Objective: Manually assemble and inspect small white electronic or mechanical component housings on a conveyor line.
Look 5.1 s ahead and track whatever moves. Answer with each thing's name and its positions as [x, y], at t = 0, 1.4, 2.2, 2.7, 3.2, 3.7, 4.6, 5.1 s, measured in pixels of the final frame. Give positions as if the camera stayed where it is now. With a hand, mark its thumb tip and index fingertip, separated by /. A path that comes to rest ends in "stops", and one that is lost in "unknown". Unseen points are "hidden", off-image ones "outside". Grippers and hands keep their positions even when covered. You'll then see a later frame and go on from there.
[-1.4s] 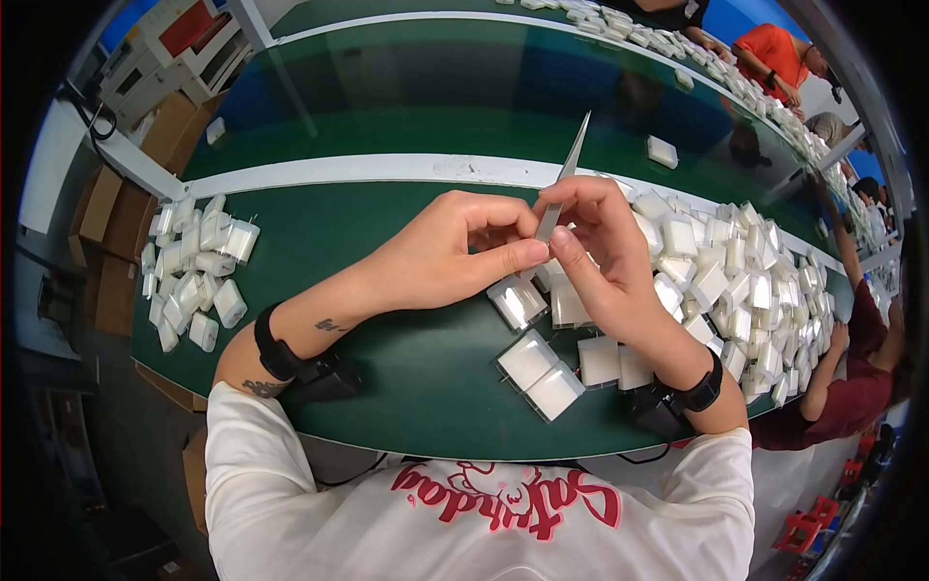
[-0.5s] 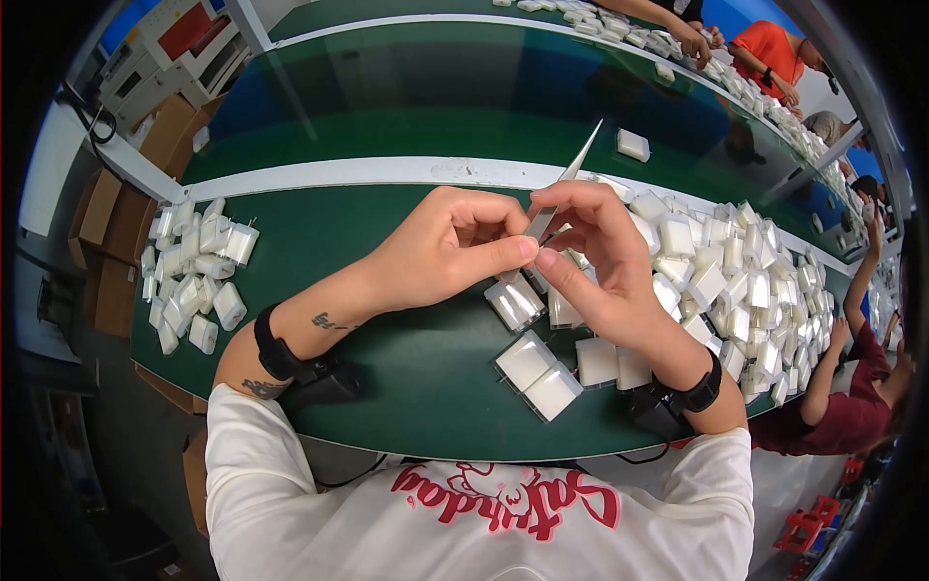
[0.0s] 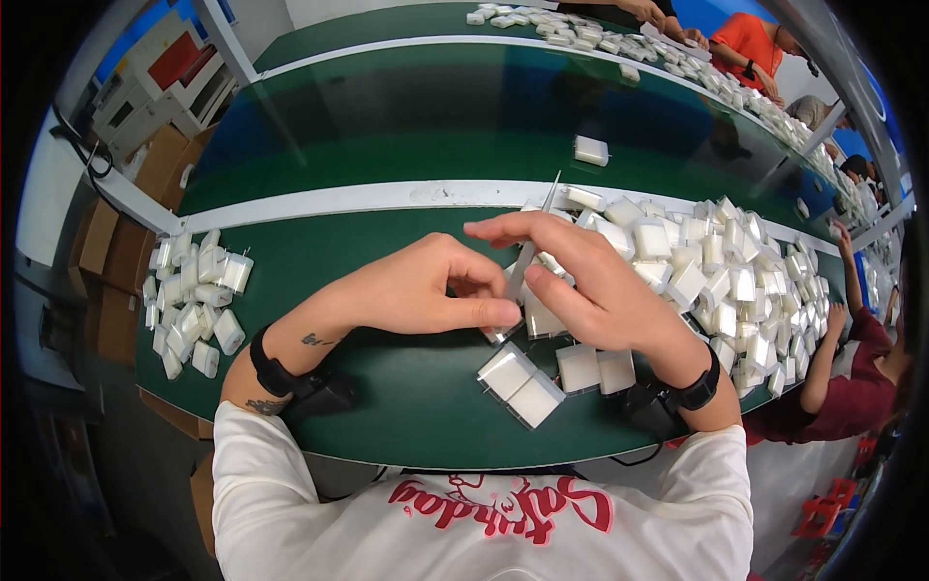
metal tweezers: [531, 244] [650, 215] [654, 227] [671, 213] [647, 208] [638, 209] [618, 230] [613, 233]
white translucent component housing: [591, 151] [553, 196] [500, 199] [486, 184] [502, 189] [505, 201] [539, 206] [526, 211]
left hand: [506, 322]/[491, 324] [527, 226]/[532, 142] [506, 223]/[463, 156] [500, 227]/[477, 135] [509, 236]/[486, 142] [515, 246]/[499, 154] [534, 268]/[530, 148] [517, 271]/[505, 164]
right hand: [540, 276]/[496, 232] [552, 252]/[629, 219] [548, 283]/[620, 231] [735, 180]/[615, 216] [708, 159]/[624, 218] [689, 154]/[619, 230] [528, 264]/[590, 212] [531, 255]/[589, 212]

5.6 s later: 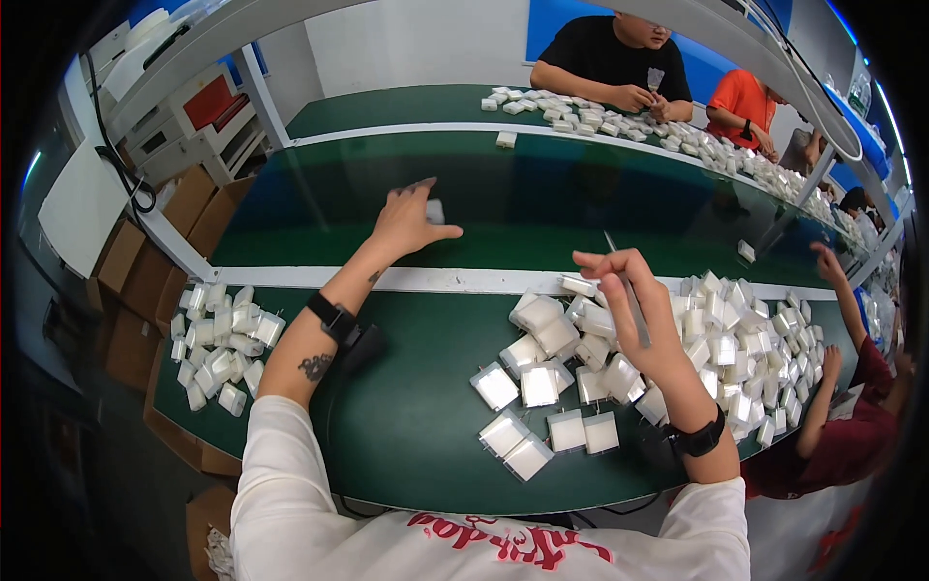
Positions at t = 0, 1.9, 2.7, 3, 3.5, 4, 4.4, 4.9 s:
metal tweezers: [629, 290] [649, 351] [619, 387] [628, 384] [625, 381] [615, 380] stops
white translucent component housing: [507, 139] [587, 300] [563, 363] [579, 350] [576, 353] [573, 372] [571, 359] [530, 278]
left hand: [453, 229]/[431, 181] [555, 336]/[569, 241] [545, 323]/[553, 342] [548, 401]/[566, 305] [545, 387]/[573, 323] [545, 407]/[559, 360] [550, 392]/[553, 359] [512, 265]/[505, 275]
right hand: [605, 274]/[601, 275] [591, 349]/[636, 341] [550, 403]/[603, 383] [569, 389]/[614, 378] [560, 393]/[611, 371] [569, 398]/[602, 378] [565, 383]/[597, 381] [570, 370]/[595, 375]

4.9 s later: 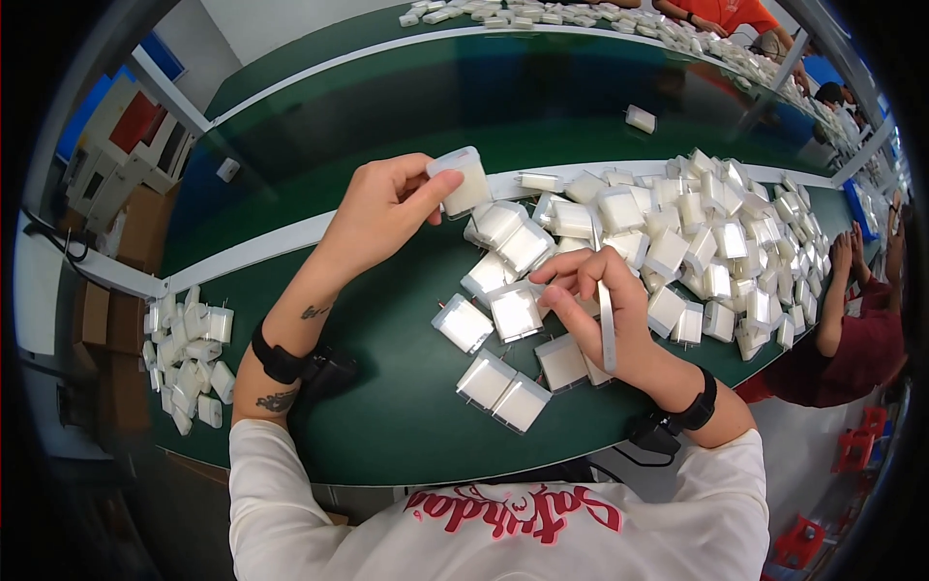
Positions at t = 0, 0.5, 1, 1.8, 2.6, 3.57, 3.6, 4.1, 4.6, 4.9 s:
metal tweezers: [602, 293] [602, 291] [601, 290] [589, 312] [605, 302] [614, 314] [614, 314] [599, 314] [600, 307] [618, 313]
white translucent component housing: [459, 182] [397, 141] [398, 165] [246, 217] stops
white translucent component housing: [640, 119] [640, 119] [640, 119] hidden [527, 280] [532, 298] [532, 297] [519, 301] [547, 322] [536, 296]
left hand: [451, 175]/[447, 190] [397, 148]/[382, 145] [388, 143]/[377, 134] [561, 137]/[601, 137] [514, 278]/[528, 236] [513, 345]/[522, 256] [513, 346]/[523, 257] [520, 345]/[532, 250] [514, 349]/[539, 266] [513, 336]/[520, 251]
right hand: [550, 290]/[582, 292] [549, 290]/[580, 294] [549, 291]/[577, 296] [541, 302]/[566, 314] [524, 326]/[589, 288] [532, 341]/[594, 306] [532, 341]/[594, 306] [525, 361]/[582, 312] [551, 321]/[582, 286] [537, 340]/[606, 293]

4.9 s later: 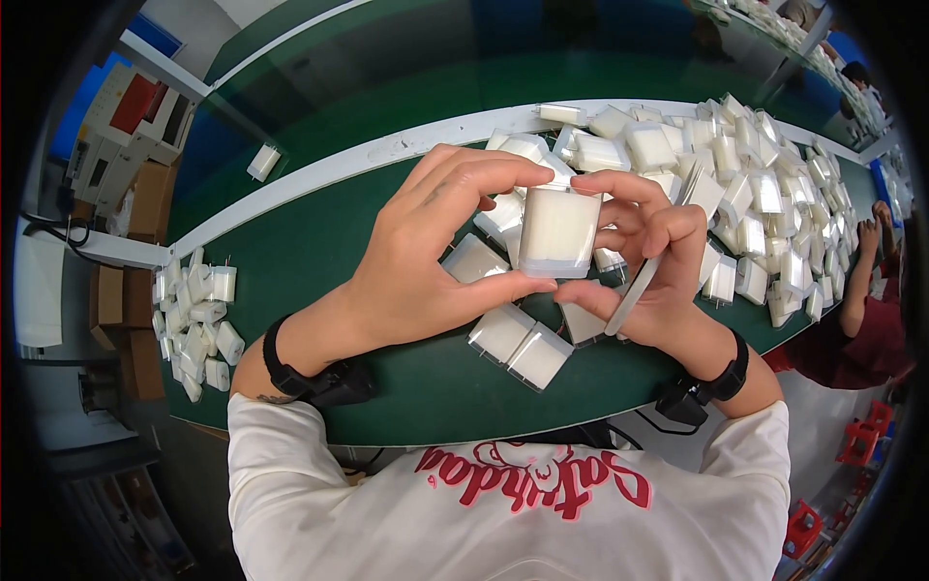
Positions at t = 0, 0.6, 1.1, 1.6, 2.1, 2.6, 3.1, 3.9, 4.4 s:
metal tweezers: [653, 257] [627, 237] [608, 275] [611, 274] [609, 275] [607, 277] [610, 269] [622, 274] [614, 270]
white translucent component housing: [559, 232] [447, 78] [457, 35] stops
left hand: [533, 279]/[540, 178] [449, 118]/[413, 77] [456, 143]/[457, 138] [466, 149]/[465, 147] [464, 148]/[465, 146] [465, 149]/[464, 148] [465, 150]/[466, 148] [479, 147]/[477, 145] [471, 147]/[469, 147]
right hand: [560, 285]/[640, 233] [561, 242]/[607, 222] [559, 261]/[588, 256] [565, 260]/[590, 259] [569, 256]/[589, 258] [569, 254]/[586, 260] [569, 251]/[590, 258] [584, 250]/[604, 256] [579, 245]/[596, 254]

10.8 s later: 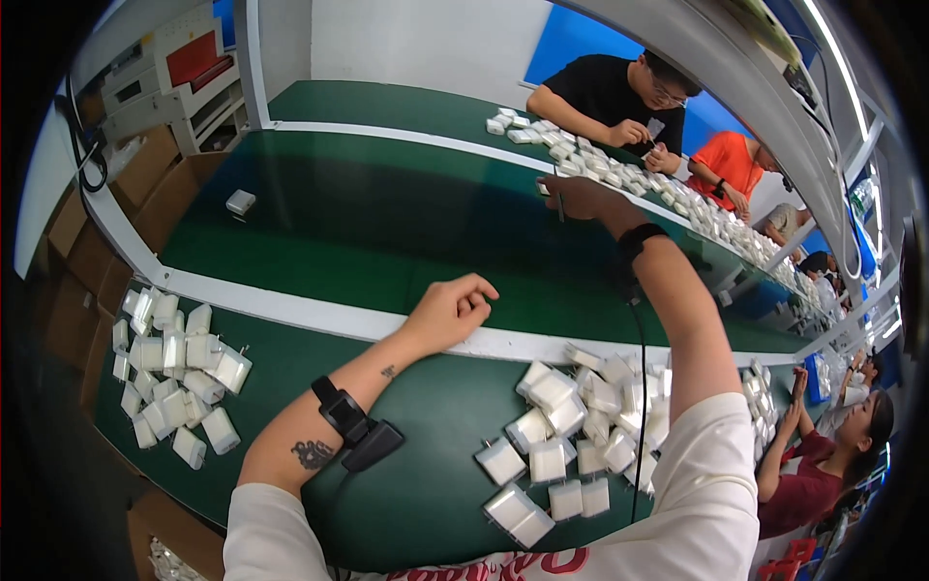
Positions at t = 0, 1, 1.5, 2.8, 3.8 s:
metal tweezers: [559, 196] [644, 287] [678, 412] [616, 388] hidden
white translucent component housing: [546, 186] [585, 325] [631, 426] [561, 386] [525, 352]
left hand: [483, 308]/[488, 297] [559, 351]/[548, 236] [571, 438]/[596, 354] [517, 403]/[540, 340] [496, 350]/[504, 296]
right hand: [546, 203]/[542, 185] [660, 286]/[635, 287] [591, 442]/[658, 411] [552, 411]/[604, 390] [615, 270]/[625, 252]

